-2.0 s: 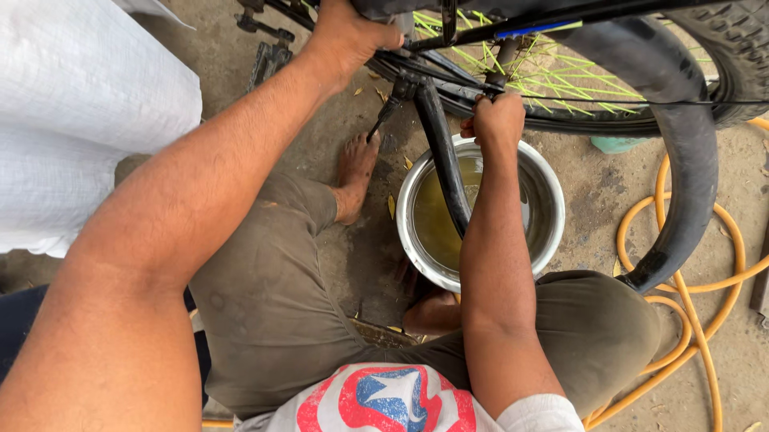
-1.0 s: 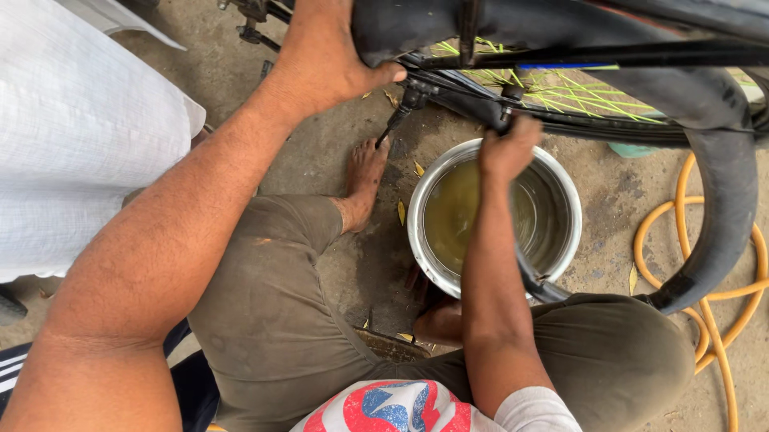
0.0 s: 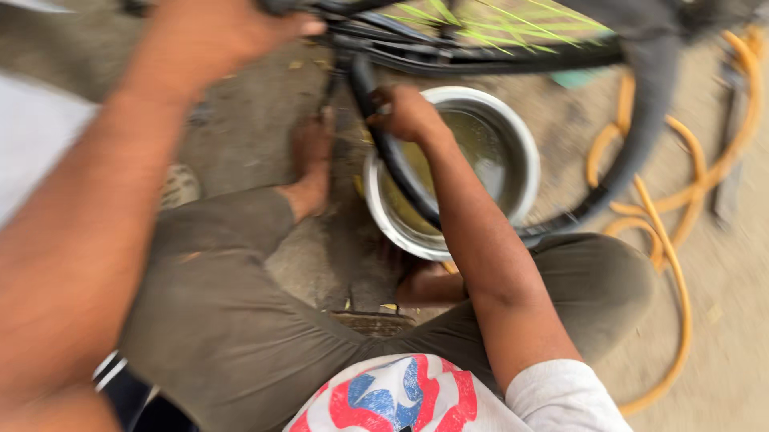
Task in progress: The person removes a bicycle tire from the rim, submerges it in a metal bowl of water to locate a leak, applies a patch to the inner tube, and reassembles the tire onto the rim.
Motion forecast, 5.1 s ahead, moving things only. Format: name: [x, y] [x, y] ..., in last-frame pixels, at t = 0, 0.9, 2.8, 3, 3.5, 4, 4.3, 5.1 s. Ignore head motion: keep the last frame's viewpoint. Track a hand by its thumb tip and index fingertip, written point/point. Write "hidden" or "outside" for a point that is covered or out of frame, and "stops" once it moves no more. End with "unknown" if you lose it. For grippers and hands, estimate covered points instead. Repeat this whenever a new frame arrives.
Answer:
black rubber inner tube: [651, 78] [637, 165] hidden [555, 205] [613, 157] [626, 79] [625, 63] [597, 12]
right hand: [367, 119]/[368, 85] [419, 276]/[427, 278] outside outside unknown

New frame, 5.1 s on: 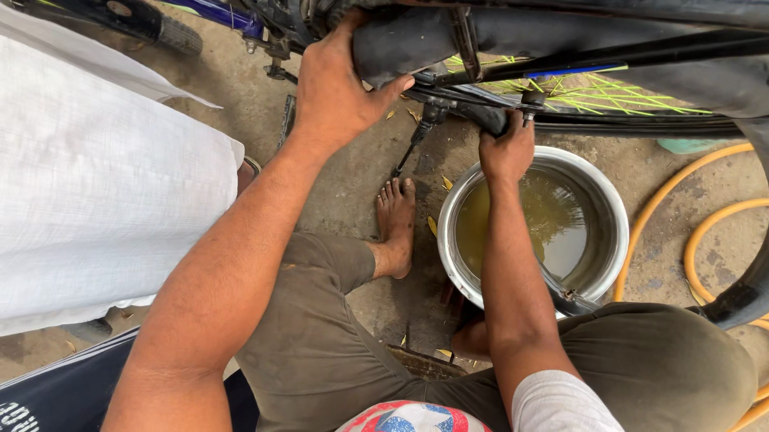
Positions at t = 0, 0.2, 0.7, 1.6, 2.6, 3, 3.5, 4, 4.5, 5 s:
black rubber inner tube: [745, 102] [765, 121] [719, 93] [705, 81] outside [768, 107] outside outside [766, 95] [767, 103]
left hand: [410, 81]/[373, 15] [413, 87]/[379, 18] [415, 82]/[381, 18] [426, 89]/[391, 17] [434, 69]/[417, 33] [410, 81]/[394, 16] [414, 90]/[383, 20] [421, 90]/[398, 24] [432, 78]/[420, 31] [425, 74]/[410, 15]
right hand: [485, 133]/[505, 116] [459, 140]/[483, 123] [431, 114]/[443, 110] [425, 107]/[428, 92] [467, 85]/[484, 83] [464, 87]/[482, 85] [467, 108]/[485, 98] [430, 134]/[444, 103] [452, 100]/[466, 108] [470, 85]/[480, 73]

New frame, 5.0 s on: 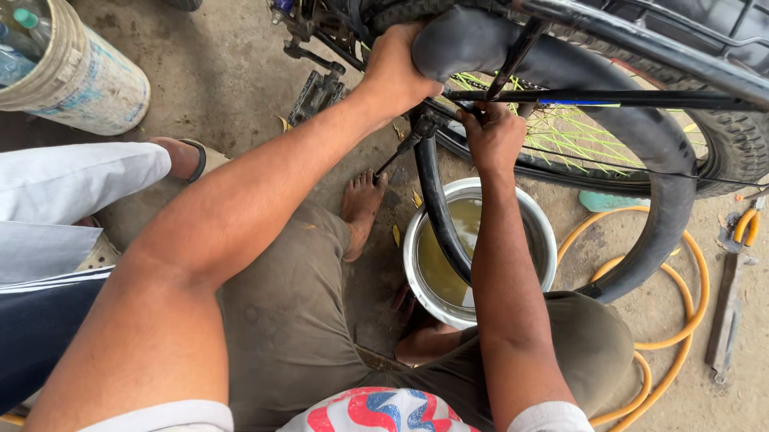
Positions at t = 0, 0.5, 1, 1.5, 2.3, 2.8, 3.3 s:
left hand: [442, 86]/[442, 35] [427, 92]/[423, 16] [436, 89]/[429, 41] [449, 97]/[439, 67] [443, 84]/[429, 21] [423, 92]/[413, 29] [426, 91]/[420, 44]
right hand: [463, 112]/[472, 104] [460, 123]/[480, 111] [427, 148]/[440, 136] [443, 126]/[451, 132] [463, 120]/[480, 114] [433, 168]/[447, 146] [427, 139]/[440, 130]

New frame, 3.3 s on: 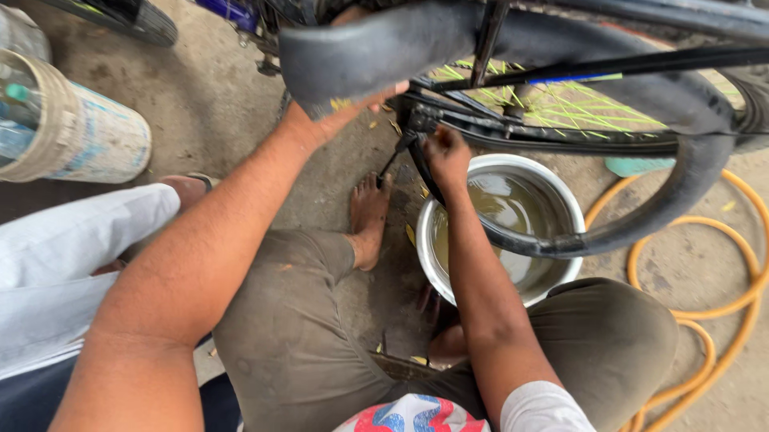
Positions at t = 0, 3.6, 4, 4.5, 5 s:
black rubber inner tube: [704, 132] outside outside outside [759, 218]
right hand: [424, 131]/[437, 118] [741, 288]/outside [576, 316]/[602, 315] [750, 276]/[760, 269] [581, 244]/[589, 222]

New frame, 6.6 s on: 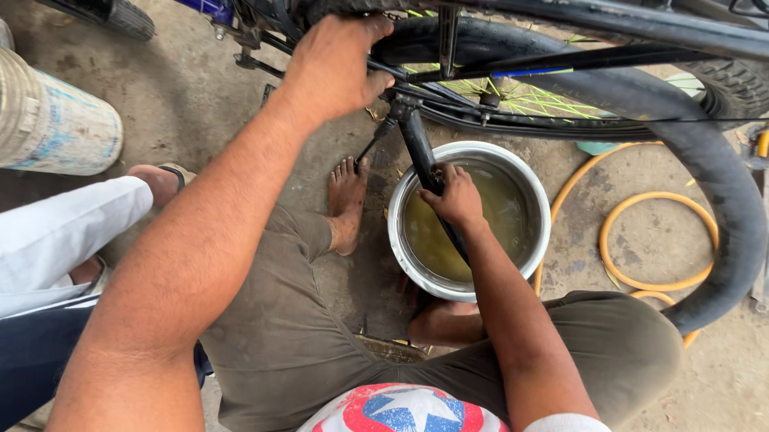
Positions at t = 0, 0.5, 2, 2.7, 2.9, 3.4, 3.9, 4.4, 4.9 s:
black rubber inner tube: [721, 174] [719, 168] [706, 174] [656, 111] [682, 133] [692, 150] [694, 171] [677, 138] [684, 155]
left hand: [384, 80]/[382, 29] [398, 69]/[386, 24] unknown
right hand: [422, 194]/[440, 167] [420, 180]/[437, 160] [464, 115]/[464, 125] [397, 149]/[411, 127] [398, 148]/[413, 131] [471, 113]/[478, 123] [426, 143]/[448, 145] [403, 154]/[420, 130] [464, 112]/[467, 124]

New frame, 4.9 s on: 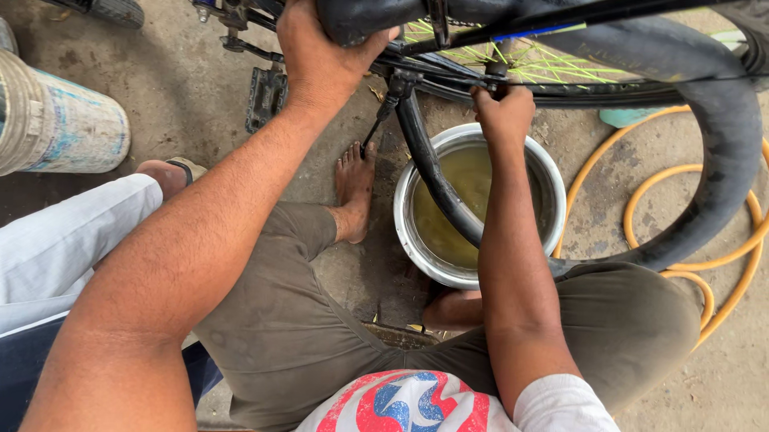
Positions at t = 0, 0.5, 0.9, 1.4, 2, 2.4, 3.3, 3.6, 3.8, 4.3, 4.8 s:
black rubber inner tube: [729, 126] [729, 118] [732, 124] [731, 175] [725, 198] [694, 234] [669, 259] [678, 247] [663, 244] [661, 250] [664, 256]
left hand: [394, 31]/outside [387, 18]/[358, 10] [377, 33]/outside unknown
right hand: [476, 85]/[480, 99] [483, 84]/[480, 108] [482, 89]/[484, 100] [466, 110]/[471, 116] [515, 167]/[524, 165] [497, 258]/[516, 243] [493, 237]/[494, 231] [490, 239]/[495, 232] [488, 243]/[492, 235] [477, 244]/[493, 234] [475, 238]/[486, 232]

